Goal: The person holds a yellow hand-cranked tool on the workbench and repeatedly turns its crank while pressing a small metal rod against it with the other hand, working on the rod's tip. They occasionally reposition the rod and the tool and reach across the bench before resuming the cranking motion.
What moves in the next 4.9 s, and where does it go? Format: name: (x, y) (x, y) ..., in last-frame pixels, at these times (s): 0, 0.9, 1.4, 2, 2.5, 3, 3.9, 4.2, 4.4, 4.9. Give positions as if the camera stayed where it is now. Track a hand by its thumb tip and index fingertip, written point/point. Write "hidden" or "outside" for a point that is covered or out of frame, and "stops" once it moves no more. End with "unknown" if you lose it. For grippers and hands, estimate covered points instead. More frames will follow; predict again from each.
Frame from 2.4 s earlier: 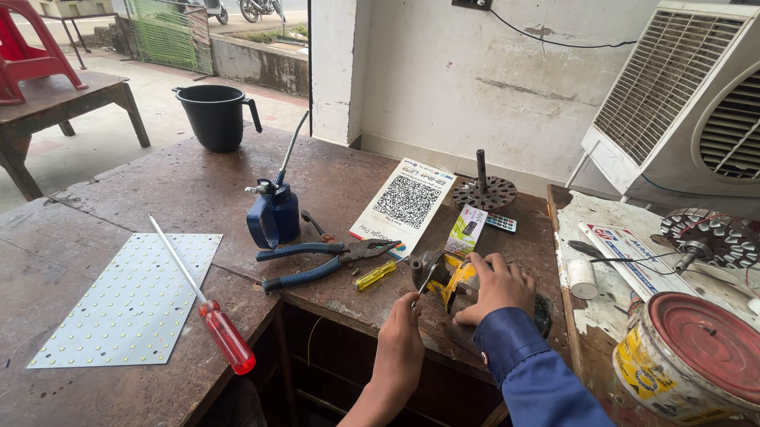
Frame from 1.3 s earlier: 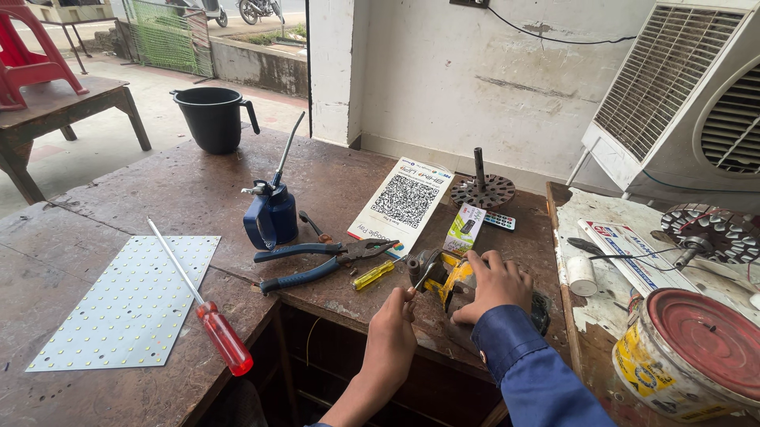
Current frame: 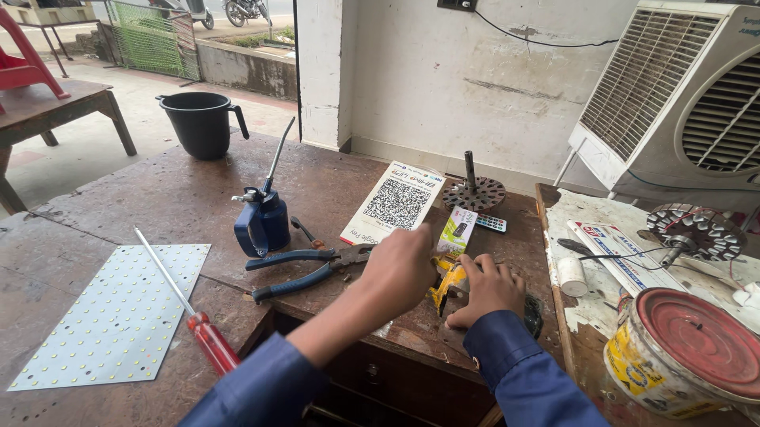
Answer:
small metal wrench: hidden (438, 319) (415, 331) (420, 305) hidden hidden (433, 339) (438, 344) (439, 343) (445, 335)
yellow and black motor pump: (470, 294) (487, 325) (466, 335) (477, 330) (452, 342) (483, 334) (487, 343) (490, 349) stops
left hand: (425, 258)/(422, 250) (429, 345)/(428, 331) (408, 353)/(405, 341) (403, 329)/(405, 317) (456, 306)/(450, 290) (467, 292)/(462, 274) (427, 374)/(424, 353) (428, 376)/(427, 359) (428, 368)/(425, 359) (433, 352)/(432, 342)
right hand: (450, 327)/(465, 257) (471, 357)/(483, 288) (451, 368)/(464, 298) (457, 371)/(472, 285) (438, 370)/(445, 311) (466, 363)/(477, 297) (471, 379)/(484, 303) (475, 386)/(490, 306) stops

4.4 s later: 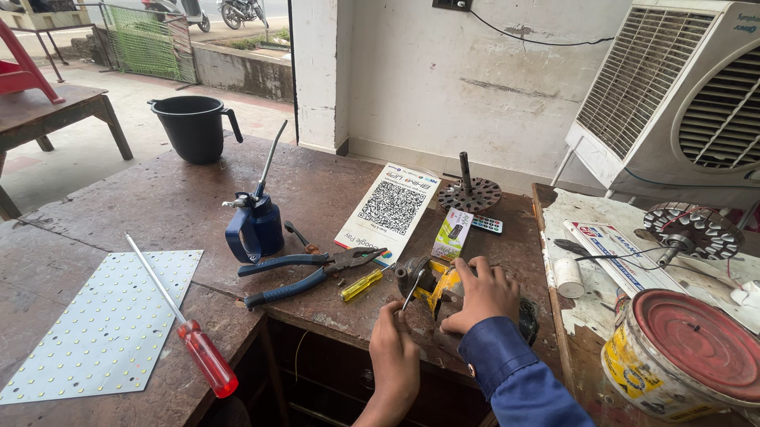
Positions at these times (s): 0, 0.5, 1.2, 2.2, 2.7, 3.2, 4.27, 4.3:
small metal wrench: (411, 292) (413, 277) hidden (417, 282) (416, 290) (442, 258) hidden hidden
yellow and black motor pump: (461, 295) (463, 294) (465, 294) (477, 287) (473, 294) (489, 292) (530, 295) (531, 297)
left hand: (400, 314)/(399, 307) (402, 291)/(401, 284) (440, 231)/(436, 211) (404, 327)/(401, 299) (410, 328)/(404, 306) (422, 284)/(421, 274) (539, 173)/(531, 168) (545, 162)/(539, 159)
right hand: (446, 330)/(460, 260) (446, 330)/(461, 258) (447, 329)/(459, 254) (459, 326)/(475, 246) (455, 333)/(472, 253) (469, 334)/(484, 250) (506, 342)/(522, 243) (507, 343)/(523, 243)

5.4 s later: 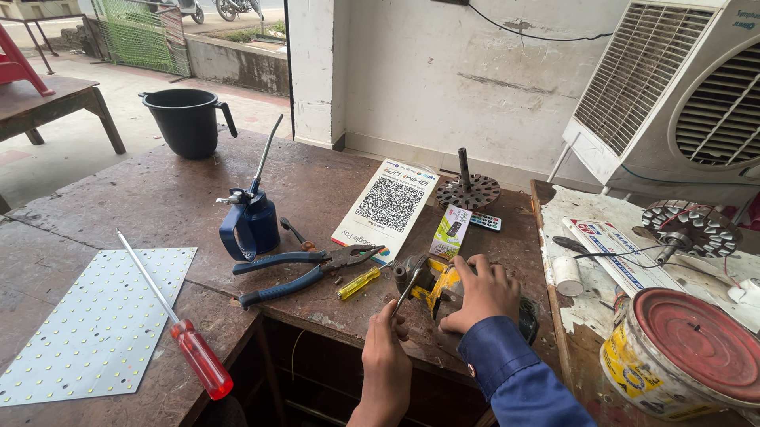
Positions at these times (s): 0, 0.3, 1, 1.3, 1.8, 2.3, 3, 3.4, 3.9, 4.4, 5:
small metal wrench: (406, 291) (407, 296) (409, 300) (412, 299) (416, 288) (442, 230) (491, 121) (417, 287) (422, 298) (427, 299) (429, 292)
yellow and black motor pump: (460, 294) (460, 296) (460, 296) (463, 296) (465, 296) (472, 295) (488, 276) (475, 299) (475, 297) stops
left hand: (394, 329)/(393, 302) (397, 341)/(395, 309) (404, 328)/(399, 316) (409, 327)/(406, 323) (409, 306)/(405, 309) (424, 259)/(421, 252) (471, 132)/(467, 128) (410, 306)/(405, 291) (411, 339)/(410, 311) (422, 342)/(419, 308) (421, 325)/(418, 301)
right hand: (444, 330)/(460, 259) (446, 333)/(459, 261) (445, 331)/(459, 262) (447, 331)/(461, 262) (450, 331)/(464, 262) (452, 330)/(464, 259) (473, 318)/(476, 236) (459, 340)/(462, 257) (462, 337)/(463, 261) (464, 334)/(465, 262) (467, 331)/(468, 261)

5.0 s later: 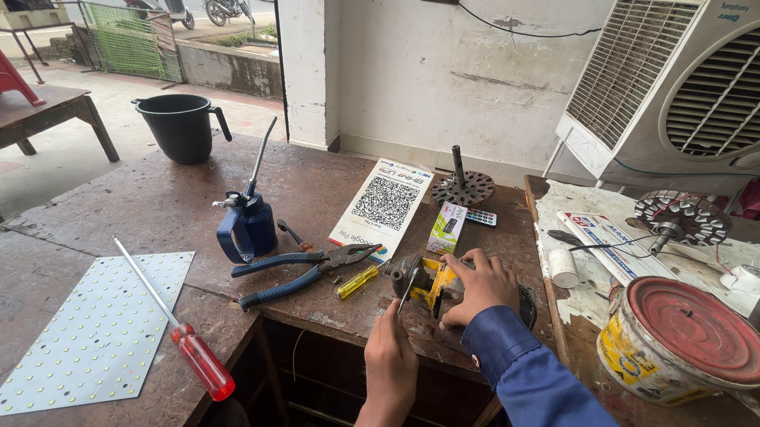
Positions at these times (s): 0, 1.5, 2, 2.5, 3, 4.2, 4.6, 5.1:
small metal wrench: (406, 292) hidden (402, 299) (408, 296) (408, 290) (407, 266) (409, 268) (413, 271)
left hand: (399, 325)/(395, 301) (431, 217)/(417, 215) (398, 320)/(382, 335) (406, 332)/(398, 314) (399, 345)/(400, 308) (394, 284)/(392, 276) (440, 231)/(434, 216) (405, 314)/(407, 283)

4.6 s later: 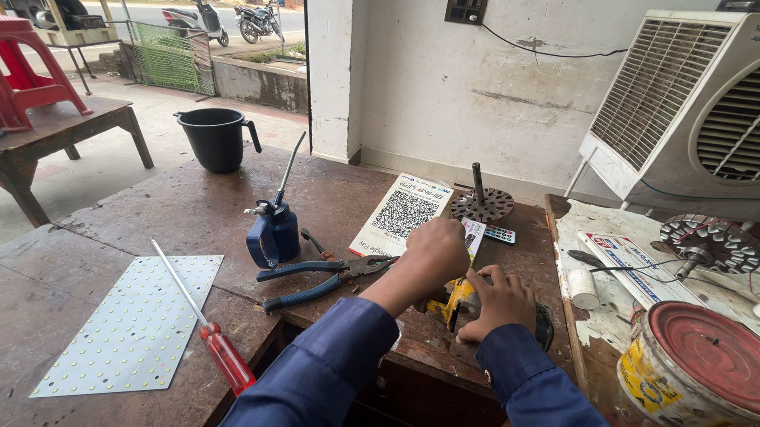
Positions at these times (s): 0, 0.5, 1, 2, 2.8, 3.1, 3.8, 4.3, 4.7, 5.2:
left hand: (460, 261)/(455, 247) (427, 335)/(430, 307) (424, 354)/(425, 312) (443, 285)/(440, 279) (438, 278)/(435, 271) (420, 315)/(419, 300) (418, 325)/(416, 306) (426, 303)/(427, 299) (455, 272)/(442, 268) (455, 255)/(444, 250)
right hand: (464, 341)/(469, 273) (463, 342)/(463, 278) (467, 339)/(466, 274) (469, 335)/(471, 271) (463, 334)/(468, 268) (462, 333)/(465, 270) (459, 336)/(464, 271) (463, 336)/(468, 271) (466, 336)/(469, 272) (460, 323)/(465, 262)

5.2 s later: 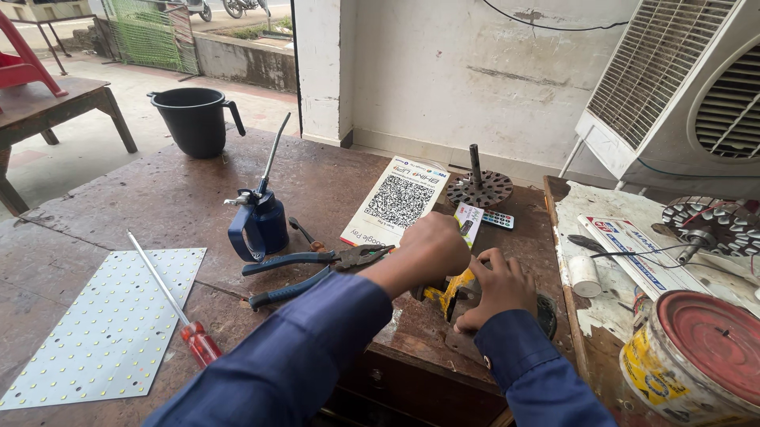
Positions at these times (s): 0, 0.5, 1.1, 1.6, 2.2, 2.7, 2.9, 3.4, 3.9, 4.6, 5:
small metal wrench: hidden hidden hidden (425, 294) (397, 313) (395, 309) (404, 309) (408, 278) (436, 267) (437, 213) hidden
yellow and black motor pump: (477, 295) (476, 314) (478, 318) (477, 315) (475, 316) (469, 310) (473, 304) (478, 313) (487, 308) (487, 295) (489, 289)
left hand: (457, 255)/(445, 249) (426, 290)/(426, 269) (435, 303)/(429, 253) (431, 297)/(431, 273) (414, 301)/(412, 287) (409, 297)/(411, 293) (418, 298)/(419, 295) (426, 270)/(421, 261) (450, 254)/(443, 242) (454, 203)/(443, 202) (457, 175)/(445, 183)
right hand: (463, 330)/(468, 261) (462, 354)/(461, 277) (463, 358)/(464, 279) (462, 351)/(463, 275) (464, 351)/(464, 277) (459, 348)/(458, 270) (464, 341)/(462, 262) (461, 351)/(459, 270) (468, 349)/(465, 263) (470, 336)/(464, 249) (470, 331)/(463, 249)

